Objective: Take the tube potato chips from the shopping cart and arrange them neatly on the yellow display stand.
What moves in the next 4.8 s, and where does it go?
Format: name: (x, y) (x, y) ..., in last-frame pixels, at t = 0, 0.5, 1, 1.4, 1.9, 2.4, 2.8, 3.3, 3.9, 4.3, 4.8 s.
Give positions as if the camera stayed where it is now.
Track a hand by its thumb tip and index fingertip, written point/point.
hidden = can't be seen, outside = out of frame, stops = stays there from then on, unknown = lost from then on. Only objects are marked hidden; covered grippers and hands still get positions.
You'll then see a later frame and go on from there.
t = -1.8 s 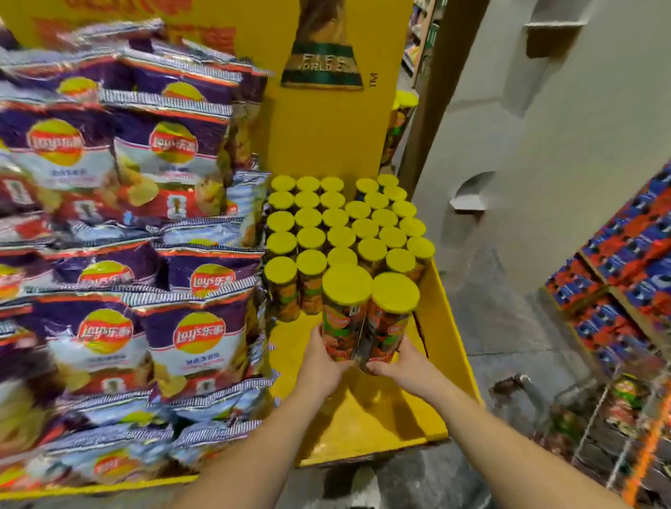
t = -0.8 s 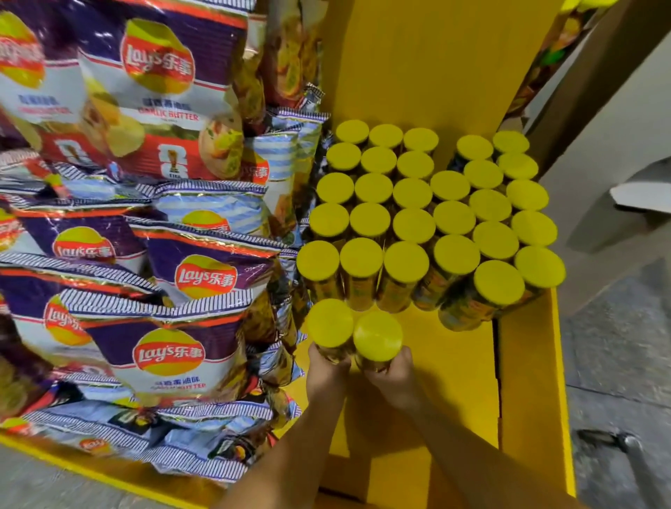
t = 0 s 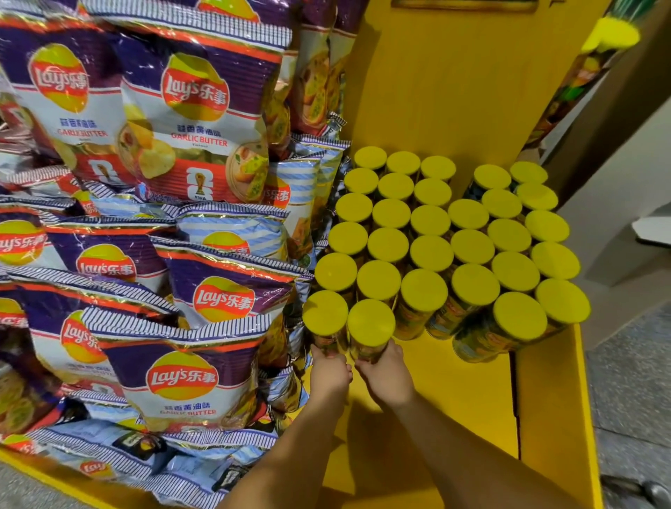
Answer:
red chip tube with yellow lid: hidden hidden hidden hidden outside outside outside outside outside (406, 417) (360, 382)
red chip tube with yellow lid: hidden hidden hidden hidden outside outside outside outside outside (468, 445) (410, 378)
left hand: (338, 361)/(315, 341) (354, 389)/(352, 371) outside outside outside outside outside outside outside (420, 478)/(389, 406) (379, 427)/(352, 379)
right hand: (356, 360)/(382, 336) (372, 377)/(393, 357) outside outside outside outside outside outside outside (418, 491)/(446, 439) (379, 424)/(400, 396)

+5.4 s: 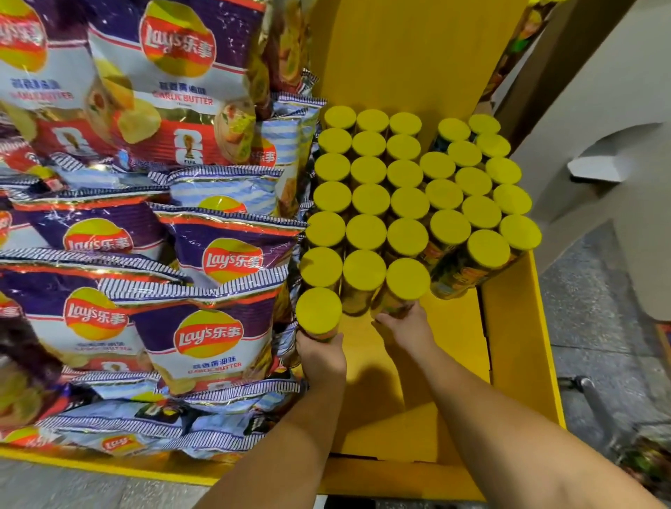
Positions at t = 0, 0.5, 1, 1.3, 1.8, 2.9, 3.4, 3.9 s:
red chip tube with yellow lid: outside outside outside outside outside outside outside (513, 315)
blue-green chip tube with yellow lid: outside outside outside outside outside outside outside (566, 345)
left hand: (344, 335)/(309, 325) (326, 345)/(336, 344) (497, 343)/(500, 346) outside outside outside outside (504, 390)/(480, 318)
right hand: (373, 316)/(397, 301) (381, 317)/(412, 292) (518, 369)/(508, 357) outside outside outside outside (531, 406)/(553, 363)

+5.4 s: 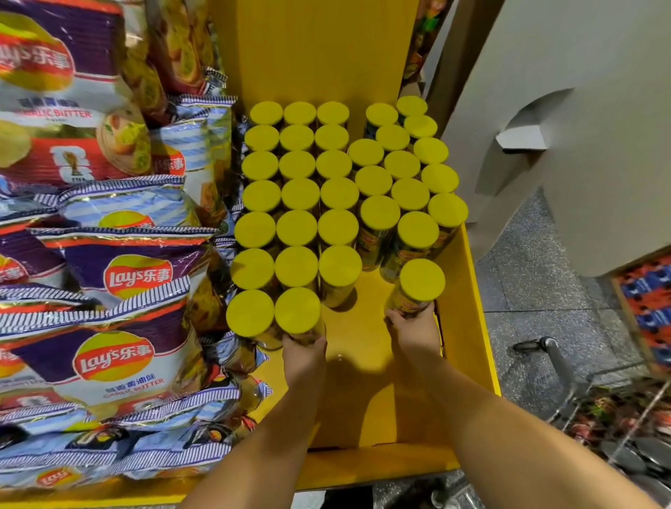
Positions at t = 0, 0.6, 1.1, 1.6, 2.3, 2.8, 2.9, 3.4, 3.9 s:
blue-green chip tube with yellow lid: (415, 290) (383, 261) (376, 264) stops
red chip tube with yellow lid: (556, 490) (556, 490) (556, 490) (556, 490) (556, 490) (565, 506) (567, 508) outside outside
left hand: (324, 338)/(297, 335) (321, 336)/(299, 336) (347, 350)/(349, 358) outside outside unknown
right hand: (387, 311)/(418, 295) (361, 289)/(391, 270) (383, 303)/(388, 290) outside outside outside outside outside outside

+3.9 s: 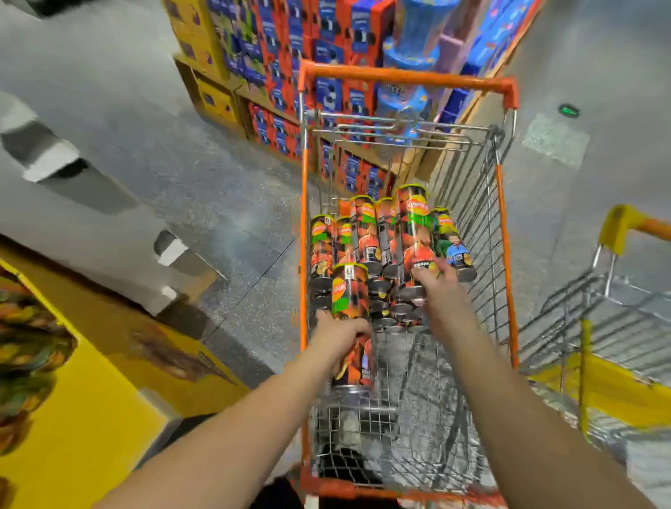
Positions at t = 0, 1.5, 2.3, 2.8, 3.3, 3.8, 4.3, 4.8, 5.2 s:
red chip tube with yellow lid: (351, 327) outside outside outside outside stops
red chip tube with yellow lid: (416, 237) outside outside outside outside stops
red chip tube with yellow lid: (365, 233) hidden hidden hidden hidden hidden (364, 232) (361, 238) (323, 220)
red chip tube with yellow lid: (389, 236) hidden hidden hidden hidden hidden (391, 235) (388, 242) (368, 226)
left hand: (375, 330)/(344, 318) outside outside outside outside (285, 258)/(284, 264) (370, 246)/(348, 244) (383, 247)/(352, 250) (327, 271)/(311, 247)
right hand: (407, 268)/(423, 258) outside outside outside outside (318, 269)/(313, 275) (392, 248)/(411, 247) (382, 248)/(410, 251) (341, 269)/(373, 250)

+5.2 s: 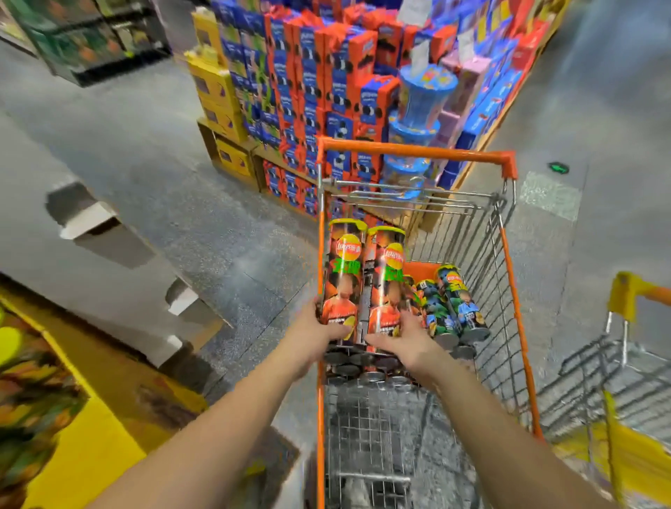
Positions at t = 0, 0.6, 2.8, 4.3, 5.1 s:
red chip tube with yellow lid: (342, 281) outside outside hidden hidden
red chip tube with yellow lid: (385, 288) outside outside hidden hidden
blue-green chip tube with yellow lid: (461, 303) (461, 303) hidden (458, 297) (454, 292)
left hand: (349, 334)/(333, 310) outside outside (431, 342)/(434, 346) (460, 323)/(461, 336)
right hand: (362, 333)/(391, 311) (85, 472)/(123, 413) outside (454, 316)/(468, 303) (453, 308)/(472, 282)

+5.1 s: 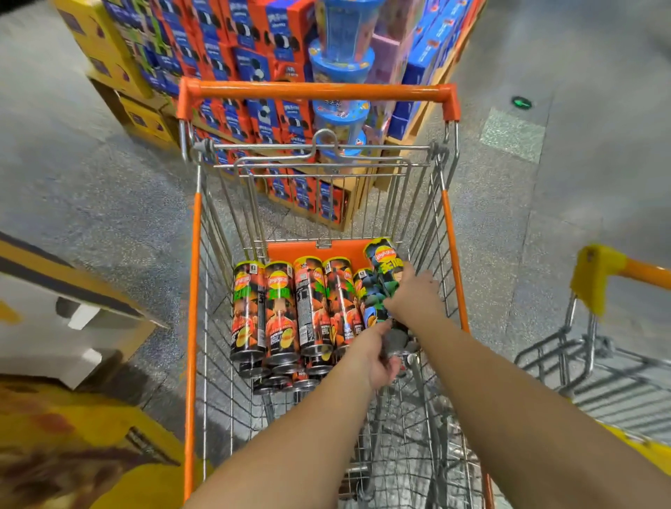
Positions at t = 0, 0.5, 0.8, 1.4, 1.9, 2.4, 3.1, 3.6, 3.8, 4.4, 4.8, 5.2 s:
blue-green chip tube with yellow lid: (374, 305) (277, 307) outside hidden outside outside outside outside outside outside outside hidden
blue-green chip tube with yellow lid: (391, 275) (343, 303) (87, 382) outside outside outside outside outside outside outside outside hidden
left hand: (394, 321)/(396, 336) (302, 376)/(292, 370) outside/(15, 447) outside outside outside outside outside outside outside outside (301, 340)/(297, 341)
right hand: (387, 299)/(409, 263) (294, 343)/(372, 287) (45, 433)/(156, 340) outside outside outside outside unknown

